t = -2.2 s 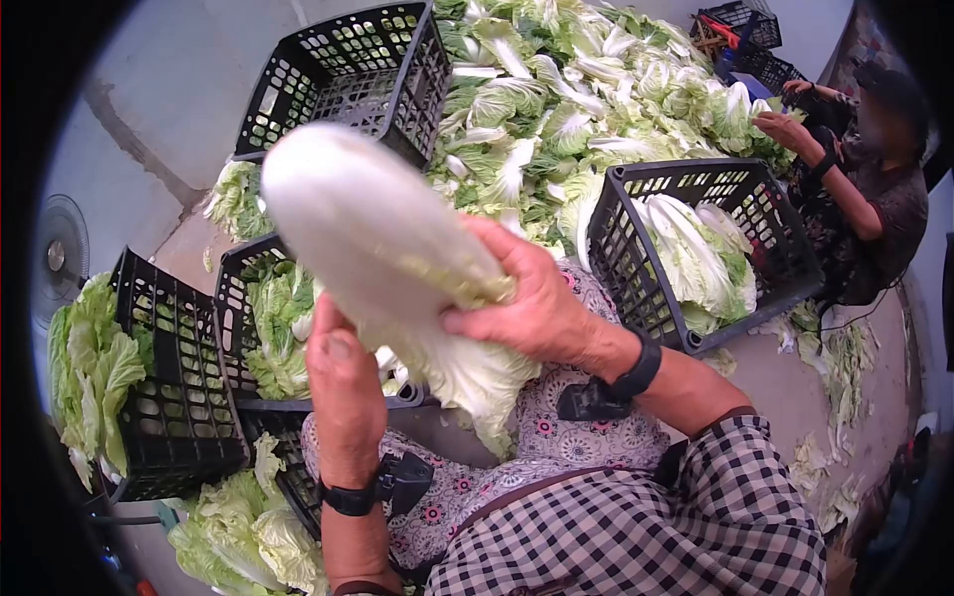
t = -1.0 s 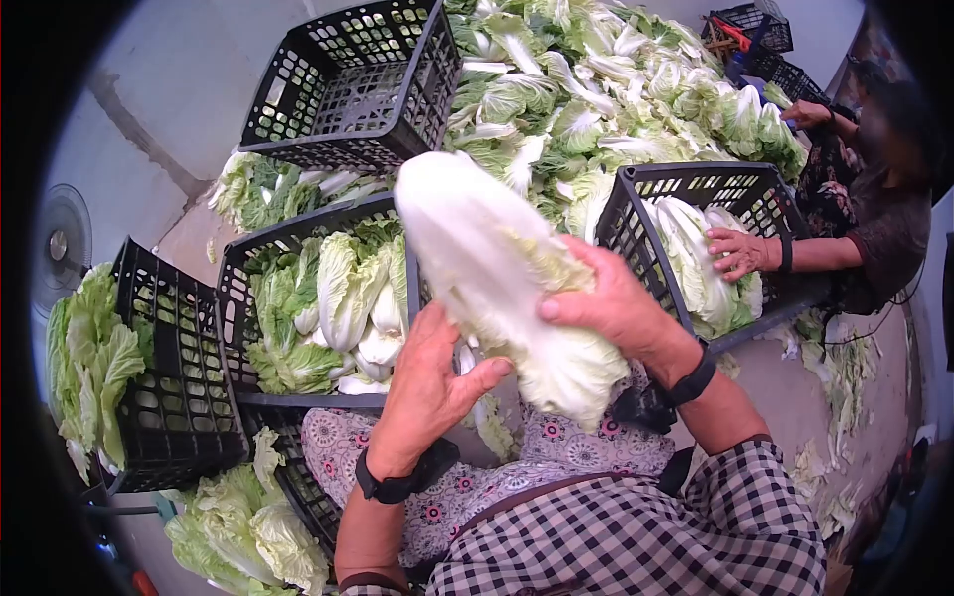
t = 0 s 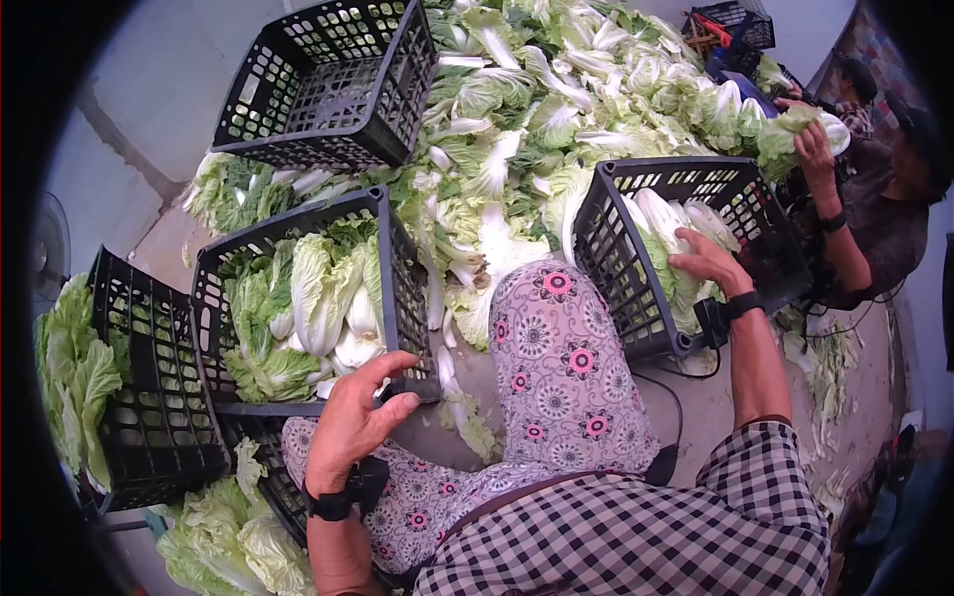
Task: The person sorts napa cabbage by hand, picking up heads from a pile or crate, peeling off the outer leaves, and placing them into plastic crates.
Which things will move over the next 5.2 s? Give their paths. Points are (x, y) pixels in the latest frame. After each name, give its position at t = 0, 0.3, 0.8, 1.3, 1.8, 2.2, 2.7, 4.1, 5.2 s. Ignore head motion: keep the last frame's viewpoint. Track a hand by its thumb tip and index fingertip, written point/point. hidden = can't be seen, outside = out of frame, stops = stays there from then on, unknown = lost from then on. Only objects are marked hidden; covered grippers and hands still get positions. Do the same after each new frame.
long pale napa cabbage: (678, 256) (669, 238) (669, 238) (669, 238) (669, 238) (669, 238) (669, 238) hidden hidden
plump white napa cabbage: (324, 291) (324, 291) (324, 291) (315, 291) (315, 289) (321, 289) (255, 294) (376, 317) (693, 250)
left hand: (421, 400)/(410, 363) (385, 377)/(379, 342) (301, 317)/(300, 308) (317, 335)/(298, 334) (324, 333)/(297, 328) (329, 324)/(309, 320) (220, 322)/(250, 319) (370, 396)/(371, 331) (345, 352)/(349, 333)
right hand: (673, 257)/(680, 229) (669, 226)/(673, 199) (526, 344)/(498, 291) (516, 327)/(494, 278) (520, 324)/(498, 273) (517, 327)/(500, 274) (516, 340)/(496, 265) (433, 425)/(392, 249) (697, 264)/(701, 230)

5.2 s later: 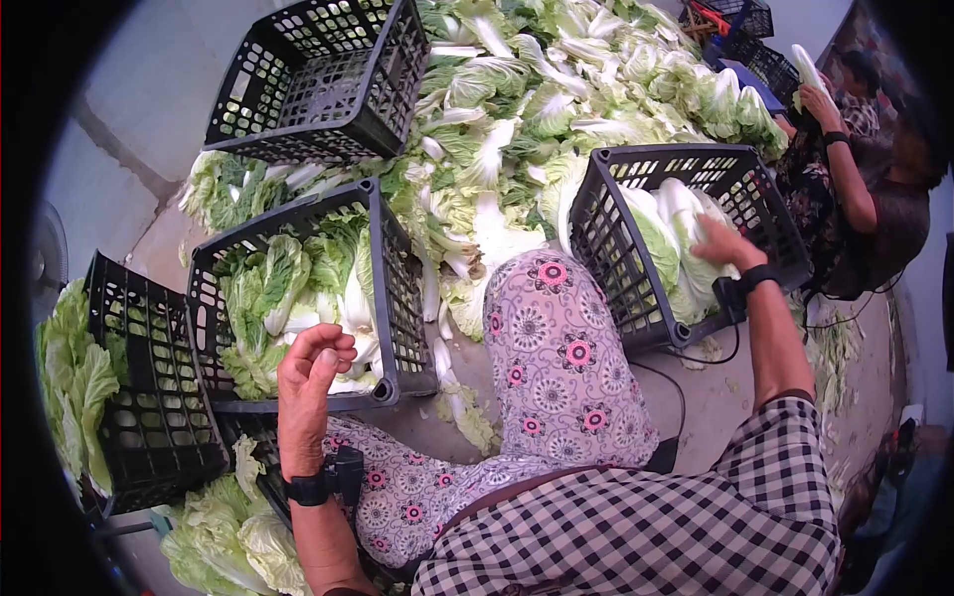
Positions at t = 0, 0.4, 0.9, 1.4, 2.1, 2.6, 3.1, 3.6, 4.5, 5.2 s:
plump white napa cabbage: (692, 238) (704, 222) (704, 222) (704, 222) (704, 222) hidden hidden hidden hidden hidden
pale green napa cabbage: (285, 282) (285, 282) (285, 282) (285, 279) (243, 278) (286, 277) stops
large leafy napa cabbage: hidden hidden hidden hidden hidden hidden hidden hidden (283, 367) (263, 345)
small green leafy napa cabbage: hidden hidden hidden hidden hidden (244, 296) (246, 305) (250, 303) (249, 294) (196, 252)
left hand: (334, 348)/(339, 329) (252, 341)/(260, 327) (242, 301)/(246, 297) (287, 328)/(264, 318) (248, 298)/(244, 320) (237, 333)/(228, 327) (245, 348)/(235, 344) (241, 335)/(233, 331) (262, 343)/(244, 330) (186, 275)/(191, 274)
right hand: (695, 253)/(700, 218) (690, 204)/(692, 171) (497, 314)/(474, 273) (491, 294)/(493, 257) (489, 292)/(481, 257) (496, 284)/(494, 250) (473, 283)/(482, 252) (478, 279)/(486, 250) (480, 279)/(486, 248) (485, 285)/(474, 253)

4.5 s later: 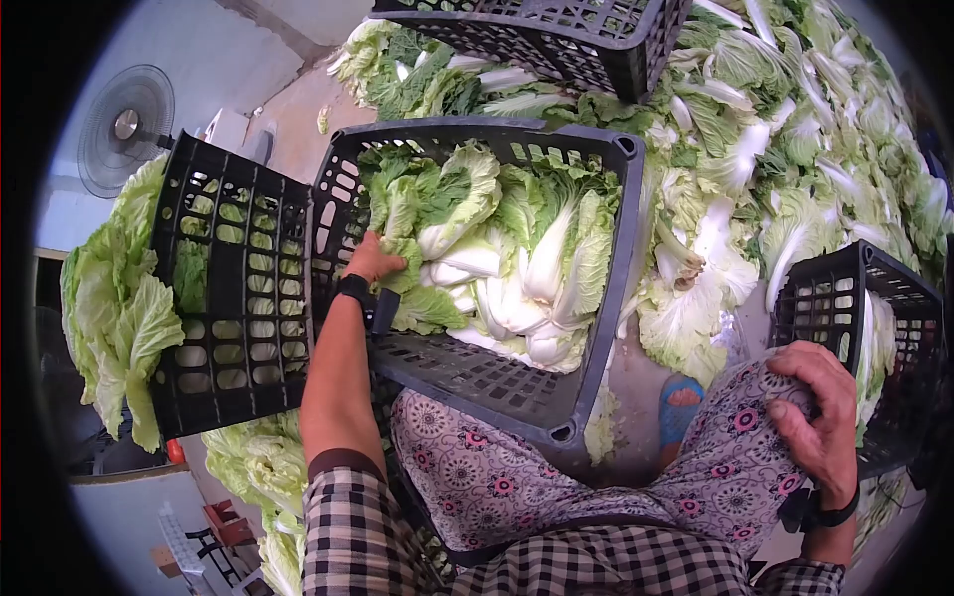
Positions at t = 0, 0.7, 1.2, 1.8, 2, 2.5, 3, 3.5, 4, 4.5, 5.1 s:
large leafy napa cabbage: (417, 295) (421, 321) (565, 382) (694, 438) (684, 446) (722, 505) (721, 483) (702, 506) (687, 456) (936, 405) (862, 371)
small green leafy napa cabbage: (400, 201) (356, 157) (399, 77) (525, 232) (518, 243) (513, 250) (502, 255) (544, 308) (596, 323) (633, 335) (633, 335)
left hand: (401, 263)/(381, 239) (315, 196)/(324, 190) (312, 368)/(351, 276) (492, 479)/(530, 398) (459, 449)/(503, 363) (370, 552)/(439, 416) (449, 507)/(540, 428) (465, 534)/(567, 521) (559, 416)/(545, 382) (459, 393)/(455, 353) (447, 405)/(442, 364)
right hand: (769, 410)/(786, 366) (770, 419)/(781, 376) (815, 433)/(785, 275) (696, 583)/(767, 509) (689, 589)/(761, 542) outside outside/(788, 578) outside/(746, 519) (694, 523)/(721, 427) unknown

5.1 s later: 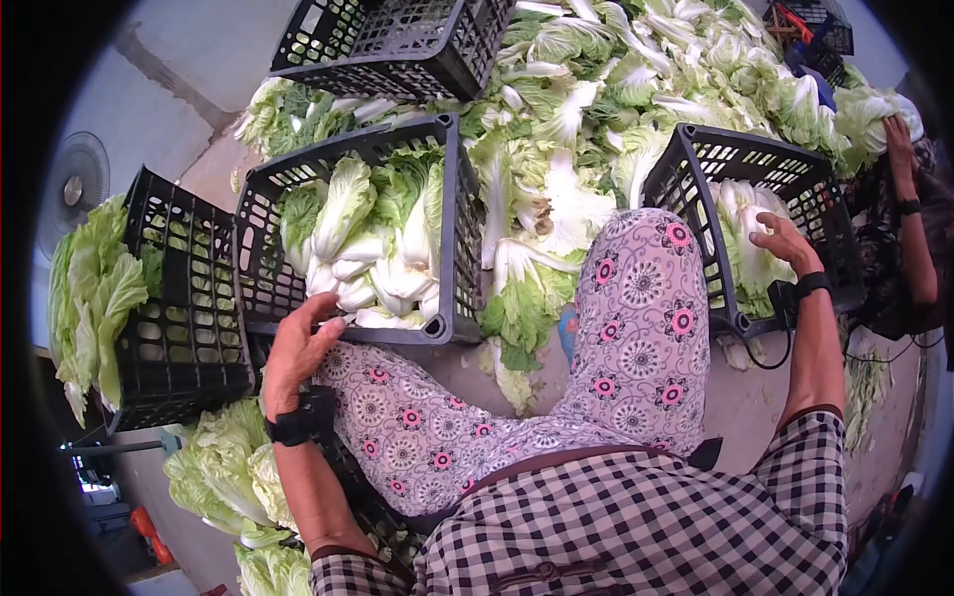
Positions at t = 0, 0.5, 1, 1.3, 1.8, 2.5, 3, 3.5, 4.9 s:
pale green napa cabbage: (343, 209) (343, 209) (343, 209) (343, 209) (343, 209) (343, 209) (343, 209) (343, 209) (295, 185)
small green leafy napa cabbage: (528, 295) (528, 295) (528, 295) (520, 271) (578, 167) (834, 196) (744, 256) (755, 245) (755, 245)
left hand: (339, 325)/(334, 300) (329, 328)/(323, 309) (330, 327)/(323, 307) (330, 323)/(323, 304) (327, 325)/(324, 308) (323, 323)/(320, 307) (325, 323)/(320, 309) (331, 312)/(332, 299) (253, 206)/(282, 205)
right hand: (754, 237)/(760, 217) (581, 151)/(570, 135) (492, 257)/(508, 228) (513, 255)/(517, 225) (604, 146)/(613, 94) (844, 160)/(842, 114) (730, 225)/(730, 200) (688, 95)/(680, 61) (407, 194)/(350, 113)

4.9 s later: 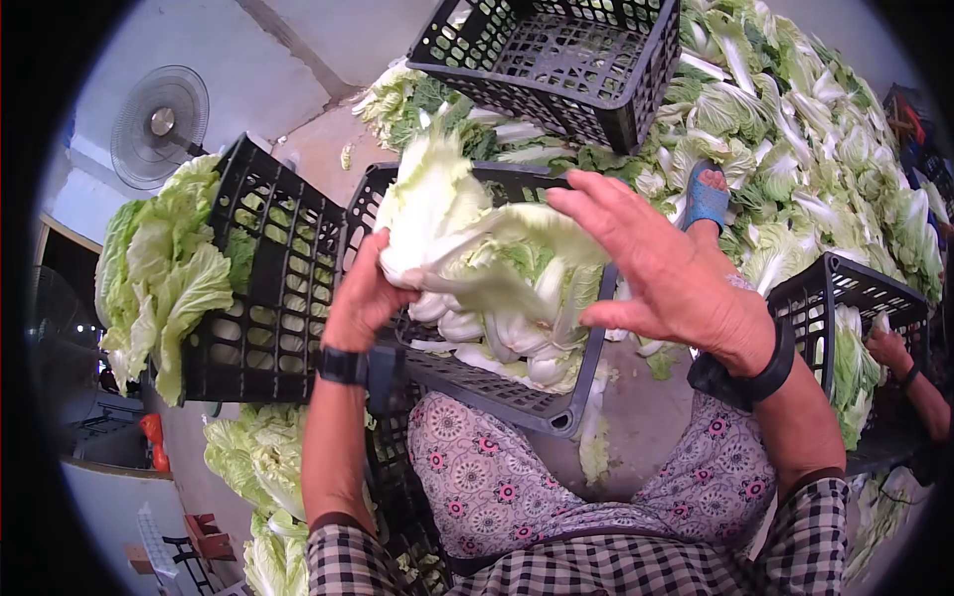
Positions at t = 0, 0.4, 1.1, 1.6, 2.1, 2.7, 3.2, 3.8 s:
pale green napa cabbage: (435, 216) (560, 327) (650, 454) (682, 428) (900, 369) (850, 381) (854, 371) (854, 371)
left hand: (381, 228)/(414, 232) (469, 295)/(536, 308) (618, 461)/(613, 386) (666, 475)/(627, 374) (586, 391)/(586, 364) (555, 324)/(554, 305) (541, 307)/(529, 285) (545, 307)/(516, 284)
right hand: (597, 308)/(562, 197) (609, 385)/(595, 292) (665, 514)/(694, 367) (702, 481)/(707, 390) (903, 382)/(919, 350) (842, 402)/(849, 374) (809, 418)/(815, 382) (776, 398)/(780, 362)

